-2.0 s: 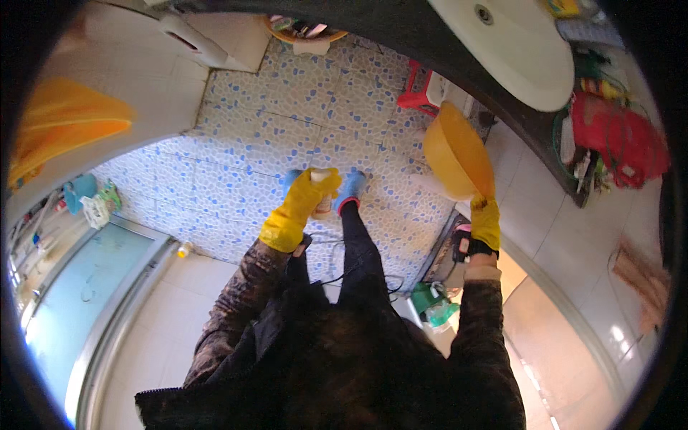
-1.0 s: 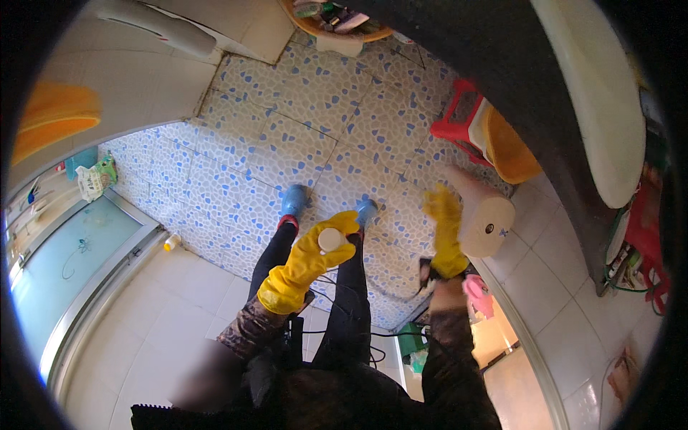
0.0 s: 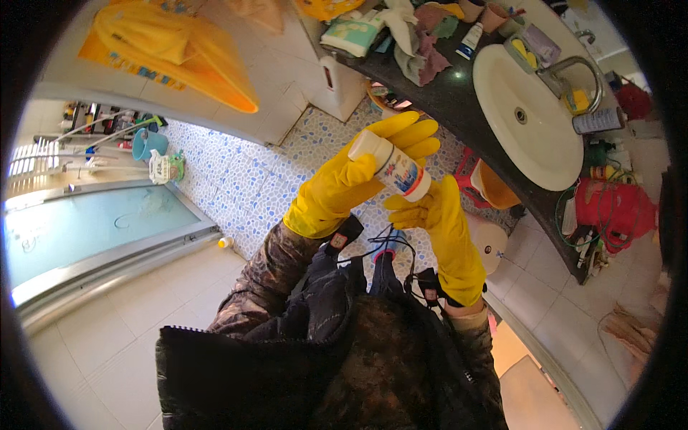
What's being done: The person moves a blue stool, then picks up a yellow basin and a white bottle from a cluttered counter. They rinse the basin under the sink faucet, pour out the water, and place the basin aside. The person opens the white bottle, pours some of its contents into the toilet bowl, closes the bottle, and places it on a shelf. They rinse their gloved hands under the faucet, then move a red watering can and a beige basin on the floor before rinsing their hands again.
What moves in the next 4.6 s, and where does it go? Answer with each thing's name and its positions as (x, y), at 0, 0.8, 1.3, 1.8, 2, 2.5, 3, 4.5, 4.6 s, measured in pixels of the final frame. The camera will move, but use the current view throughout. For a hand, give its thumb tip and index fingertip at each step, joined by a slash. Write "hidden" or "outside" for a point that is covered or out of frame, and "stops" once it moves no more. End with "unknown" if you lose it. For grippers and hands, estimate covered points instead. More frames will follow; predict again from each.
white bottle with printed label: (396, 170) (263, 209) (267, 207) (276, 202) (289, 194) (333, 198) (206, 210) (92, 116) (101, 109)
white bottle cap: (365, 146) (244, 191) (250, 188) (260, 183) (271, 183) (303, 201) (185, 216) (82, 119) (100, 108)
left hand: (364, 163)/(409, 111) (223, 208)/(249, 166) (234, 195)/(256, 173) (244, 192)/(266, 170) (260, 189)/(277, 164) (328, 210)/(329, 173) (188, 216)/(180, 213) (84, 123)/(80, 116) (83, 119)/(79, 110)
right hand: (440, 186)/(409, 181) (284, 207)/(288, 207) (285, 198)/(286, 210) (299, 196)/(296, 203) (310, 192)/(312, 189) (345, 173)/(333, 184) (209, 186)/(213, 205) (102, 113)/(100, 119) (102, 104)/(99, 114)

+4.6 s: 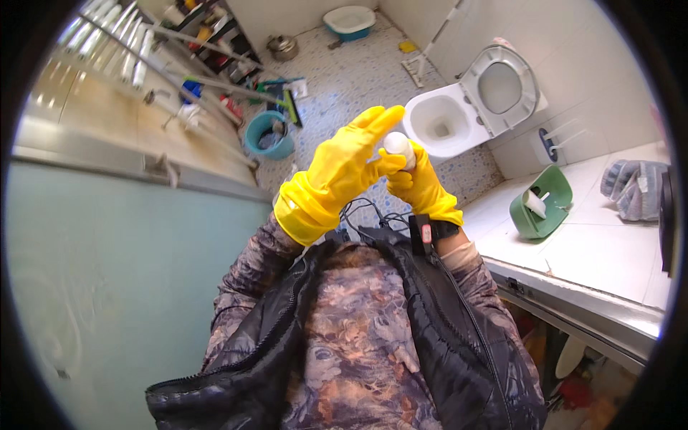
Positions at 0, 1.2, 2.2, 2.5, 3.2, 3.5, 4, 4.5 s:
white bottle with printed label: (402, 152) (463, 77) (468, 66) (468, 63) (484, 88) (487, 95) (487, 93) (476, 98)
white bottle cap: (396, 143) (459, 73) (454, 43) (455, 44) (478, 60) (466, 61) (462, 60) (462, 68)
left hand: (392, 156)/(398, 123) (430, 47)/(437, 47) (453, 49)/(458, 37) (451, 49)/(456, 38) (469, 65)/(479, 59) (477, 67)/(486, 61) (479, 63)/(482, 68) (476, 72)/(477, 75)
right hand: (406, 142)/(394, 158) (471, 71)/(453, 70) (482, 61)/(465, 60) (484, 60)/(472, 60) (497, 89)/(484, 82) (499, 97)/(484, 89) (493, 88)/(479, 83) (484, 92)/(471, 89)

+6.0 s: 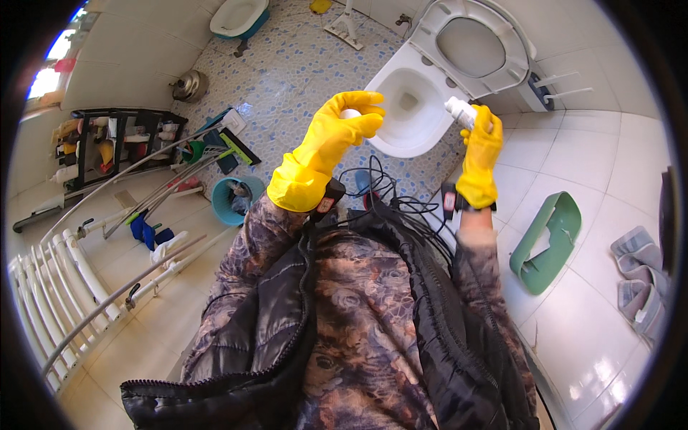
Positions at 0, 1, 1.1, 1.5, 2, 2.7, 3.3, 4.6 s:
white bottle with printed label: (464, 114) (452, 95) (451, 92) (444, 95) (449, 95) (463, 115) (430, 99) (374, 138)
white bottle cap: (350, 115) (283, 117) (283, 117) (281, 119) (257, 126) (216, 136) (273, 112) hidden
left hand: (377, 119)/(377, 99) (304, 114)/(300, 88) (306, 115)/(300, 87) (304, 117)/(298, 88) (280, 122)/(272, 94) (229, 127)/(222, 89) (306, 106)/(297, 60) (364, 137)/(360, 130)
right hand: (485, 111)/(476, 110) (455, 92)/(457, 90) (450, 94)/(451, 92) (445, 93)/(448, 91) (447, 95)/(450, 93) (472, 115)/(464, 110) (435, 85)/(419, 85) (369, 119)/(357, 130)

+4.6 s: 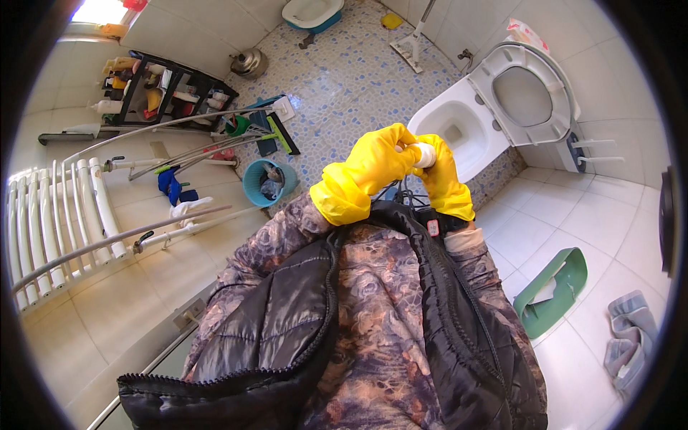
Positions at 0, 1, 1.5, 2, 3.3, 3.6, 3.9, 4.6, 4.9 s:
white bottle with printed label: (425, 156) (419, 169) (428, 162) (430, 163) (487, 144) (483, 139) (493, 143) (499, 135) (503, 130)
left hand: (418, 152)/(416, 145) (405, 167)/(404, 158) (418, 155)/(415, 151) (427, 157)/(414, 152) (448, 127)/(444, 130) (435, 126)/(431, 129) (431, 127)/(428, 129) (435, 139)/(432, 137) (429, 137)/(426, 136)
right hand: (424, 138)/(411, 144) (429, 149)/(413, 158) (433, 143)/(418, 154) (437, 145)/(421, 150) (486, 141)/(494, 141) (481, 137)/(488, 135) (496, 139)/(499, 142) (500, 133)/(506, 133) (503, 130)/(509, 129)

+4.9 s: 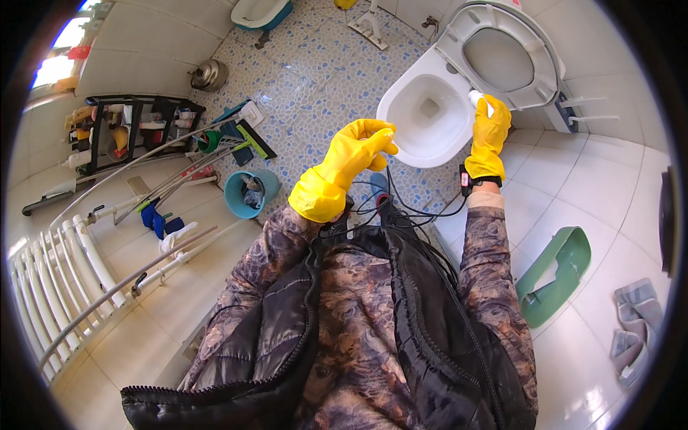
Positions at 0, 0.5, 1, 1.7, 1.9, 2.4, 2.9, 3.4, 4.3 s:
white bottle with printed label: (480, 102) (479, 106) (471, 113) (475, 109) (466, 118) (480, 133) (478, 121) (478, 137) (434, 132)
white bottle cap: hidden hidden hidden hidden hidden hidden hidden (386, 155) (420, 122)
left hand: (391, 132)/(390, 129) (392, 134)/(392, 131) (400, 141)/(400, 139) (404, 153)/(406, 146) (405, 152)/(405, 145) (406, 155)/(406, 147) (410, 161)/(411, 151) (408, 172)/(415, 137) (436, 119)/(430, 93)
right hand: (480, 103)/(487, 100) (476, 106)/(481, 104) (471, 112)/(476, 110) (470, 112)/(474, 110) (469, 116)/(472, 115) (495, 132)/(490, 132) (484, 120)/(487, 120) (488, 139)/(483, 134) (423, 132)/(431, 118)

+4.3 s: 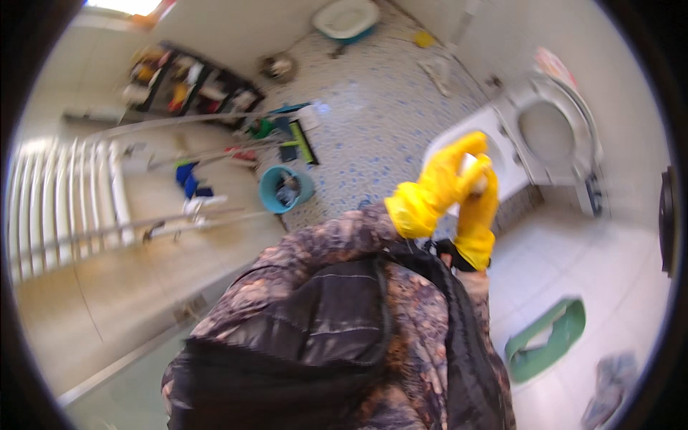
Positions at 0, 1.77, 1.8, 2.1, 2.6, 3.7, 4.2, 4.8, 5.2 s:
white bottle with printed label: (476, 178) hidden hidden (384, 113) (348, 152) (430, 300) (362, 309) (373, 308) (386, 316)
white bottle cap: (469, 164) (318, 121) (312, 124) (302, 130) (288, 141) (441, 286) (357, 297) (367, 299) (384, 308)
left hand: (483, 165)/(483, 143) (312, 120)/(312, 101) (301, 121)/(304, 104) (275, 138)/(273, 114) (281, 136)/(276, 110) (321, 312)/(332, 288) (321, 318)/(325, 313) (359, 350)/(362, 350) (369, 335)/(362, 336)
right hand: (466, 176)/(476, 166) (392, 128)/(399, 99) (389, 125)/(396, 98) (379, 140)/(378, 118) (337, 167)/(335, 127) (434, 319)/(423, 265) (360, 316)/(356, 294) (369, 310)/(370, 300) (383, 317)/(387, 313)

